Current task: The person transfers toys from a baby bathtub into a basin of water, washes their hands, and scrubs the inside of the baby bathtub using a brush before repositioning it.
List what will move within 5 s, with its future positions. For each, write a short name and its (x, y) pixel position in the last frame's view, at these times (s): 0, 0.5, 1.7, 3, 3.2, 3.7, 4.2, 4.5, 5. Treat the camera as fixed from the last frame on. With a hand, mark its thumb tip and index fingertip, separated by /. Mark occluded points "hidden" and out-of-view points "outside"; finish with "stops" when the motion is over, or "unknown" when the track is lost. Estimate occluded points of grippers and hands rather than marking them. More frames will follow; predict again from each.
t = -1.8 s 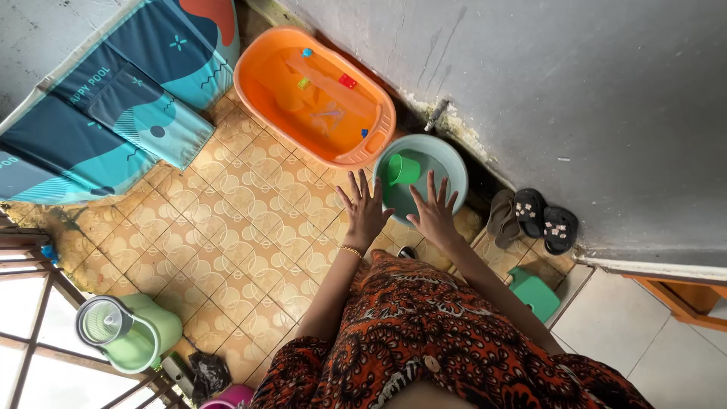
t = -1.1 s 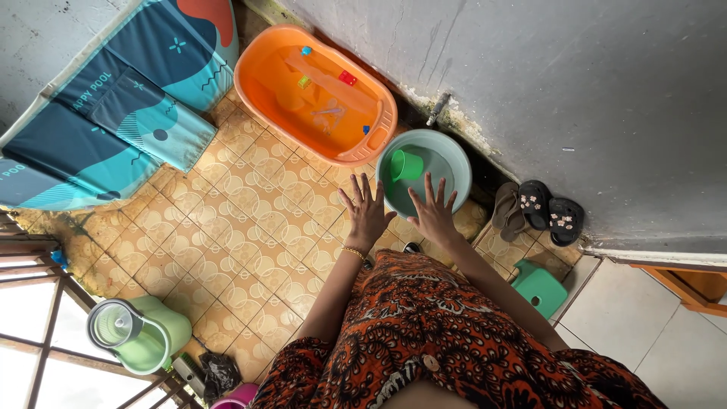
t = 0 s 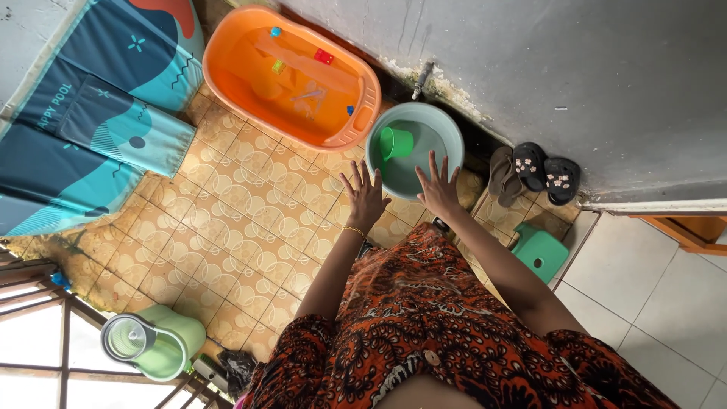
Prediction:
round grey-blue basin: (416, 151) (416, 151) (434, 158) (396, 202) (375, 216) (344, 232) (317, 236) stops
orange baby bathtub: (292, 78) (292, 78) (292, 78) (292, 78) (292, 78) (292, 78) (292, 78) (292, 78) (285, 100)
left hand: (389, 201)/(376, 170) (425, 188)/(407, 157) (390, 180)/(380, 164) (349, 231)/(335, 213) (330, 249)/(315, 232) (306, 269)/(290, 255) (317, 162)/(298, 159) (340, 133)/(322, 126) (327, 130)/(323, 130)
right hand: (419, 197)/(417, 167) (460, 177)/(450, 150) (464, 141)/(461, 117) (447, 176)/(452, 165) (422, 188)/(425, 175) (382, 196)/(381, 177) (354, 143)/(345, 125) (344, 119)/(336, 111) (336, 117)/(336, 113)

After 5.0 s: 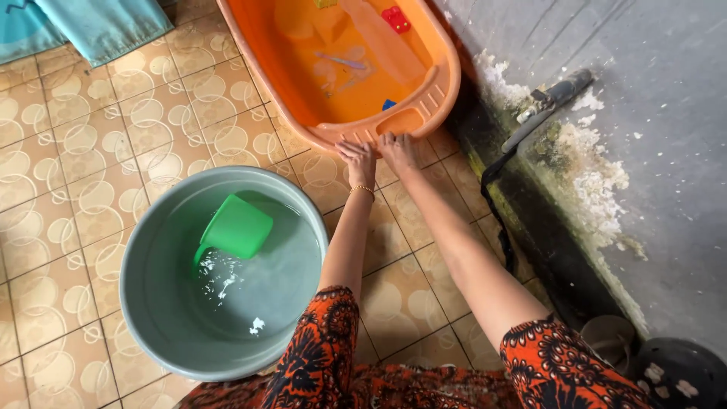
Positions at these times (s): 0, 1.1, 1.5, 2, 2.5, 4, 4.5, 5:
orange baby bathtub: (338, 59) (376, 190) (401, 245) (411, 231) (413, 186) (425, 173) stops
left hand: (358, 148)/(352, 143) (382, 252)/(375, 243) (397, 318)/(394, 307) (419, 353)/(416, 335) (411, 280)/(413, 278) (428, 249)/(423, 225) (455, 245)/(442, 229) (488, 273)/(466, 264)
right hand: (383, 142)/(387, 138) (417, 247)/(418, 247) (442, 316)/(442, 314) (458, 341)/(460, 337) (451, 294)/(454, 297) (572, 331)/(566, 285) (554, 294)/(537, 262) (585, 308)/(556, 291)

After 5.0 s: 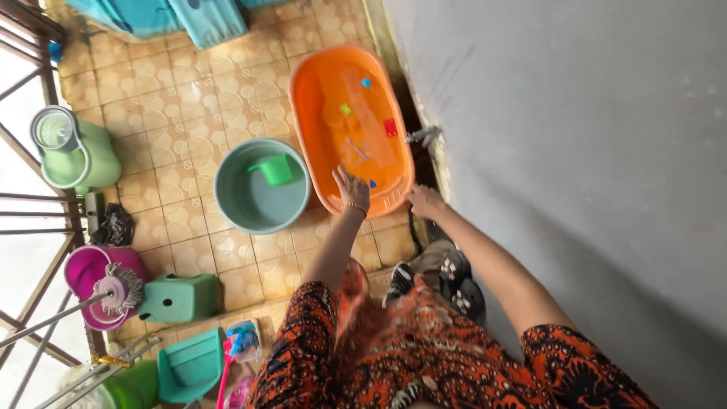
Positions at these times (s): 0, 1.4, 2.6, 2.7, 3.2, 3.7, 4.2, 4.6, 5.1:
round grey-blue basin: (262, 186) (262, 186) (262, 186) (262, 186) (262, 186) (249, 199) (236, 204) stops
orange baby bathtub: (351, 132) (357, 132) (367, 172) (366, 173) (357, 172) stops
left hand: (364, 185)/(356, 180) (376, 194)/(373, 198) (383, 226)/(380, 233) (383, 228)/(380, 235) (374, 228)/(372, 231) (300, 222)/(293, 222) (266, 247)/(257, 241) (332, 211)/(319, 199) (338, 214)/(321, 203)
right hand: (417, 207)/(407, 198) (378, 190)/(386, 194) (388, 226)/(396, 229) (389, 229)/(393, 229) (385, 231)/(394, 230) (374, 202)/(372, 205) (308, 191)/(313, 182) (331, 228)/(334, 226) (379, 207)/(375, 192)

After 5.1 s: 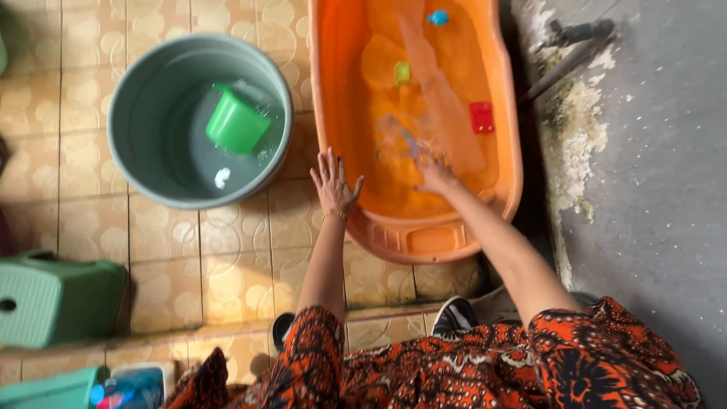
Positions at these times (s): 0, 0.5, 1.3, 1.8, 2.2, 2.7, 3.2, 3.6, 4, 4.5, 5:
small dark blue toy: (440, 144) (445, 110) (413, 125) hidden hidden hidden hidden (233, 116) hidden hidden hidden
white wet cloth: (437, 91) (437, 91) (400, 161) (368, 171) (364, 148) (367, 113) (275, 126) (184, 148) (148, 169) (90, 321) hidden
left hand: (362, 177)/(336, 157) (362, 175)/(336, 155) (362, 177)/(336, 157) (362, 179)/(338, 161) (363, 178)/(337, 159) (367, 175)/(340, 156) (298, 136)/(248, 112) (150, 163)/(149, 146) (138, 179)/(111, 161) (113, 303)/(101, 303) (160, 348)/(159, 348)
right hand: (414, 179)/(414, 156) (436, 110)/(444, 88) (399, 137)/(404, 129) (362, 188)/(369, 184) (360, 146)/(360, 139) (367, 114)/(371, 99) (291, 141)/(269, 128) (223, 136)/(224, 125) (182, 142)/(176, 132) (116, 300)/(77, 296) (144, 302)/(118, 301)

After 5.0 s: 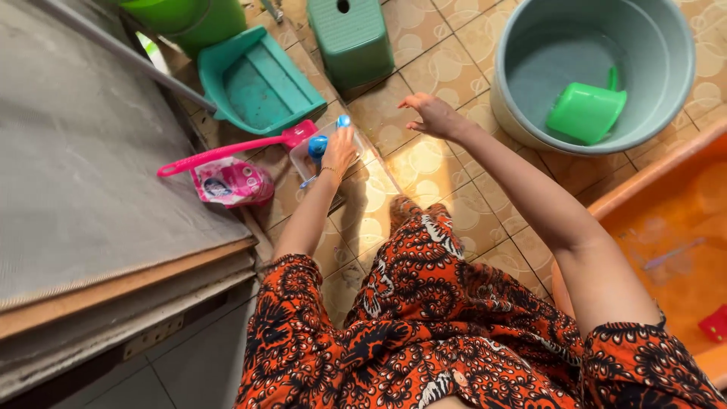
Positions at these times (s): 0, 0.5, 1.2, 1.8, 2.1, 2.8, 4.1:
red rectangular toy: (716, 325) (716, 325) (716, 325) (699, 309) (690, 301) (599, 126) (552, 110)
purple toothbrush: (672, 253) (672, 253) (672, 253) (672, 253) (672, 253) (672, 253) (676, 286)
left hand: (348, 150)/(346, 148) (413, 133)/(414, 117) (594, 256)/(631, 231) (602, 252)/(624, 219) (605, 257)/(623, 223) (607, 257)/(619, 222) (612, 255)/(627, 217)
right hand: (408, 128)/(401, 107) (470, 141)/(466, 120) (660, 298)/(697, 293) (658, 321)/(689, 319) (679, 287)/(688, 284) (673, 143)/(700, 134) (653, 262)/(688, 261)

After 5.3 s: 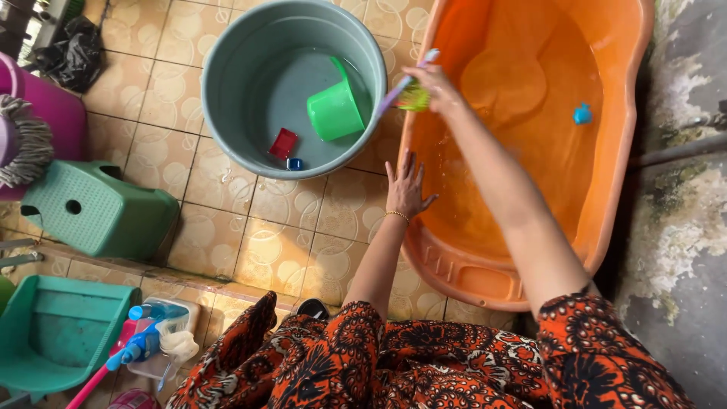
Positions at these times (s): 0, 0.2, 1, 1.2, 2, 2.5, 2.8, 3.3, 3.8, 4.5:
orange baby bathtub: (520, 142) (520, 142) (520, 142) (520, 142) (520, 142) (515, 167) (523, 156) (519, 166) (516, 183) (508, 209)
yellow-green toy basket: (413, 97) (344, 99) (308, 150) (308, 150) (308, 150) (308, 150) (308, 150) (308, 150) (308, 150) hidden
purple toothbrush: (404, 83) (342, 91) (298, 110) (298, 110) (298, 110) (298, 110) (298, 110) (298, 110) (298, 110) hidden
left hand: (437, 198)/(420, 164) (436, 197)/(418, 164) (430, 195)/(413, 161) (430, 194)/(413, 161) (432, 200)/(419, 168) (468, 237)/(447, 223) (473, 239)/(449, 222) (471, 244)/(447, 230) (463, 257)/(451, 224) (439, 243)/(427, 209)
right hand: (404, 67)/(406, 72) (379, 67)/(382, 65) (563, 120)/(564, 106) (554, 131)/(556, 125) (449, 182)/(463, 165) (484, 232)/(491, 240) (488, 233)/(494, 243) (484, 240)/(490, 247) (491, 248)/(494, 243) (513, 238)/(528, 225)

